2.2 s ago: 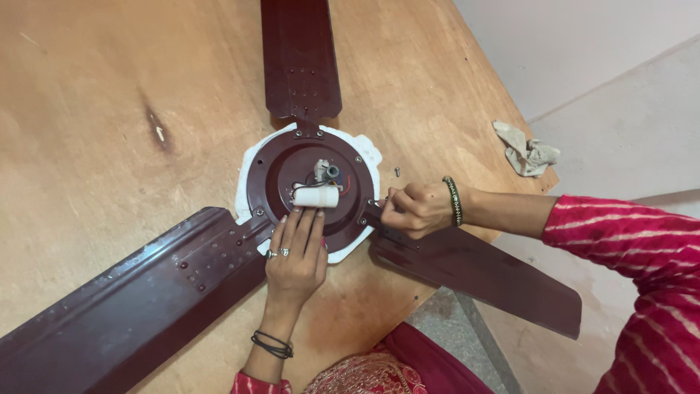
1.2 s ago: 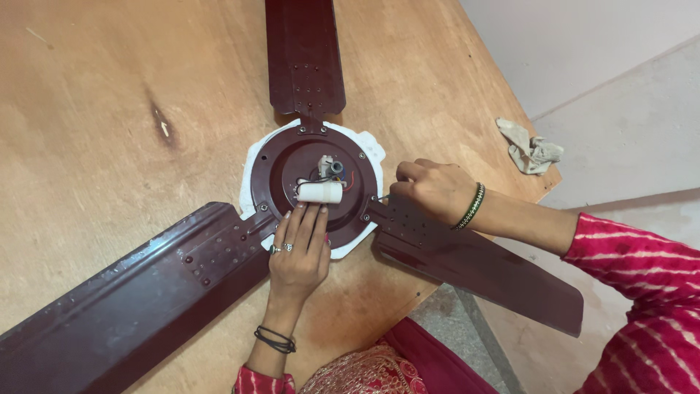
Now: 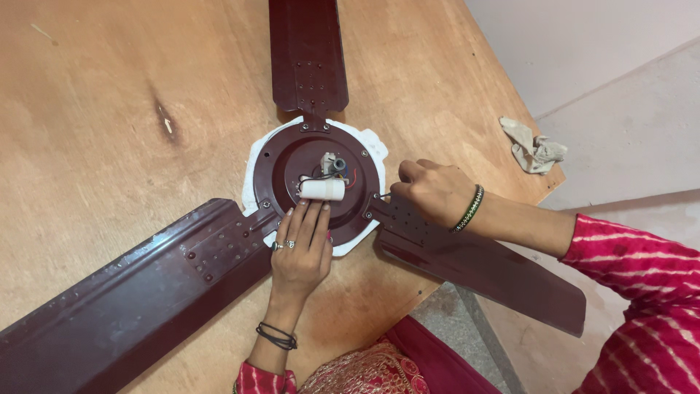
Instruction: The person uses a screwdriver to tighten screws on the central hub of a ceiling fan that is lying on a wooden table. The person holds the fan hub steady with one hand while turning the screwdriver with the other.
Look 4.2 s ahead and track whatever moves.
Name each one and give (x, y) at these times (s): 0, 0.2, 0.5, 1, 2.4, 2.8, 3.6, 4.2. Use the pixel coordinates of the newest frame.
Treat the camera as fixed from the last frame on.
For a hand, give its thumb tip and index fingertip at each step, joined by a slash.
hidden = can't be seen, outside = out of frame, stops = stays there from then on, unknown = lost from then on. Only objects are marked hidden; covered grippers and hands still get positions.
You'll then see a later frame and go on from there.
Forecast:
green-handled screwdriver: (389, 195) (406, 192) (406, 189) (389, 198) hidden (407, 190) (416, 183) (414, 183)
right hand: (408, 199)/(400, 192) (412, 203)/(394, 191) (404, 199)/(400, 196) (410, 205)/(401, 198) (387, 205)/(388, 196) (396, 196)/(399, 183) (406, 186)/(413, 175) (406, 183)/(412, 173)

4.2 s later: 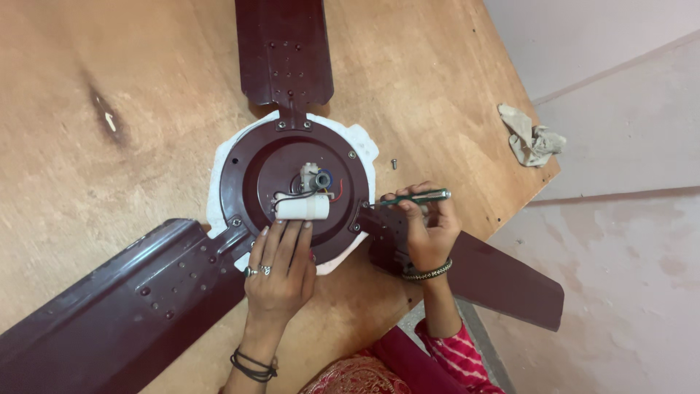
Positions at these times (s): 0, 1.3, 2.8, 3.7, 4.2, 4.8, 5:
green-handled screwdriver: (415, 199) (414, 184) (413, 190) (405, 196) (423, 198) (422, 192) (416, 191)
left hand: (305, 249)/(306, 222) (306, 250)/(308, 225) (306, 251)/(307, 224) (354, 268)/(364, 244) (440, 202)/(448, 174) (429, 203)/(439, 186) (427, 202)/(440, 183)
right hand: (405, 198)/(414, 187) (411, 182)/(414, 172) (405, 191)/(411, 182) (397, 198)/(404, 188) stops

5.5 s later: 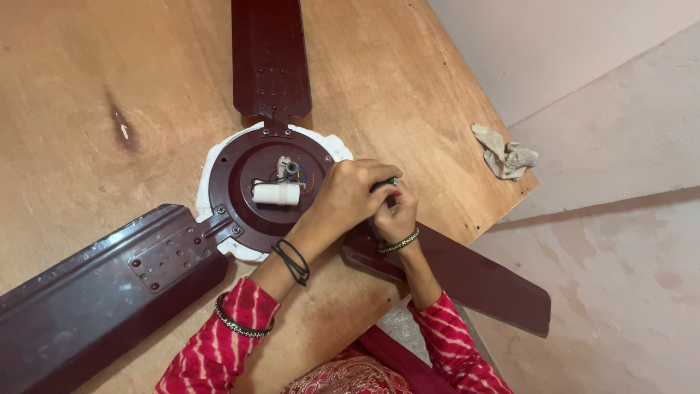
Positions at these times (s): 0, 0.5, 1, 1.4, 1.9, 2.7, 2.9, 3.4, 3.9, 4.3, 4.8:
green-handled screwdriver: (383, 184) (375, 180) (366, 172) (373, 181) (376, 183) (380, 178) stops
left hand: (392, 187)/(396, 170) (388, 178)/(384, 167) (372, 176)/(383, 160) (381, 181)/(385, 171) (388, 188)/(393, 176) (395, 184)/(393, 169) (392, 183)/(392, 169) (390, 180)/(393, 166) stops
right hand: (381, 191)/(379, 187) (380, 185)/(370, 182) (367, 184)/(363, 184) (371, 192)/(368, 182) (382, 191)/(377, 182) (388, 197)/(375, 185) (387, 196)/(375, 184) (383, 191)/(377, 186) (381, 193)/(376, 188) (381, 192)/(375, 183) (380, 191)/(377, 189)

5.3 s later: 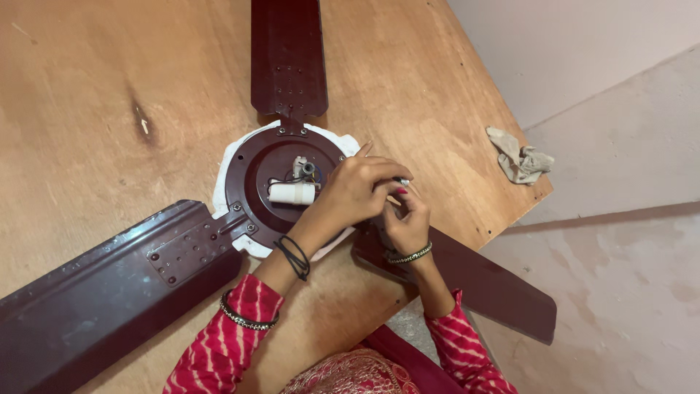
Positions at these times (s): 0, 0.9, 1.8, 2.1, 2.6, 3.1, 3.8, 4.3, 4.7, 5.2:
green-handled screwdriver: (392, 184) (403, 185) (388, 201) (390, 202) (390, 200) (388, 197) (385, 199) (387, 198) stops
left hand: (390, 183)/(404, 177) (404, 188)/(403, 175) (306, 212)/(293, 182) (301, 210)/(285, 179) (299, 211)/(279, 181) stops
right hand: (383, 199)/(382, 185) (385, 199)/(381, 192) (375, 204)/(388, 193) (377, 203)/(392, 192) (376, 203)/(390, 192) (376, 198)/(388, 187) (378, 197)/(383, 189) (381, 195)/(390, 190) (395, 193)/(403, 178) (391, 192)/(403, 179)

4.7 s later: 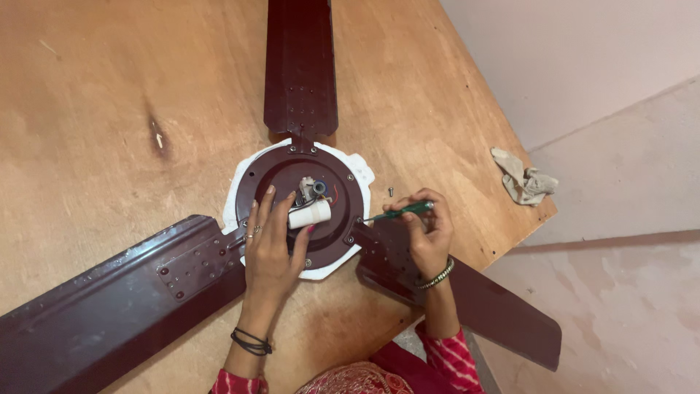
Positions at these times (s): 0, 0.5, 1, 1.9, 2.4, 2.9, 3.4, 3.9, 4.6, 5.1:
green-handled screwdriver: (401, 211) (399, 210) (397, 211) (412, 193) (393, 186) (408, 212) (390, 182) (398, 222) (398, 217) (392, 216)
right hand: (403, 210)/(411, 196) (399, 209)/(412, 196) (394, 210)/(402, 204) (402, 176)/(401, 196) (377, 179)/(388, 194) (391, 198)/(402, 213) (390, 179)/(380, 185) (387, 221)/(387, 214) (387, 220)/(395, 214) (382, 215)/(388, 211)

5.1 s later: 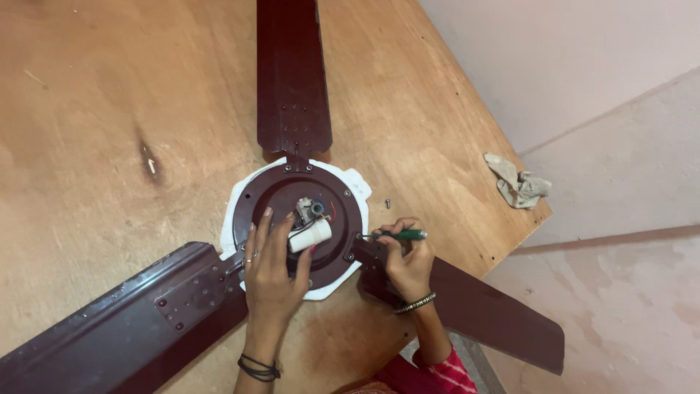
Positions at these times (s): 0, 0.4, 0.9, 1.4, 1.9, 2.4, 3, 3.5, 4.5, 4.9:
green-handled screwdriver: (398, 235) (394, 230) (408, 224) (403, 218) (397, 217) (391, 222) (400, 215) (439, 238) (395, 222) (384, 224)
left hand: (307, 248)/(290, 217) (308, 247)/(290, 217) (309, 248)/(292, 217) (308, 246)/(291, 217) (309, 247)/(292, 218) (310, 247)/(292, 218) (311, 250)/(293, 221) (348, 313)/(346, 296) (362, 268)/(384, 250) (360, 267)/(385, 250)
right hand: (388, 235)/(394, 230) (396, 237)/(388, 230) (395, 231)/(406, 221) (391, 218)/(407, 207) (385, 220)/(399, 208) (379, 225)/(384, 218) (393, 223)/(399, 216) (450, 230)/(442, 230) (399, 229)/(388, 221) (389, 231)/(383, 224)

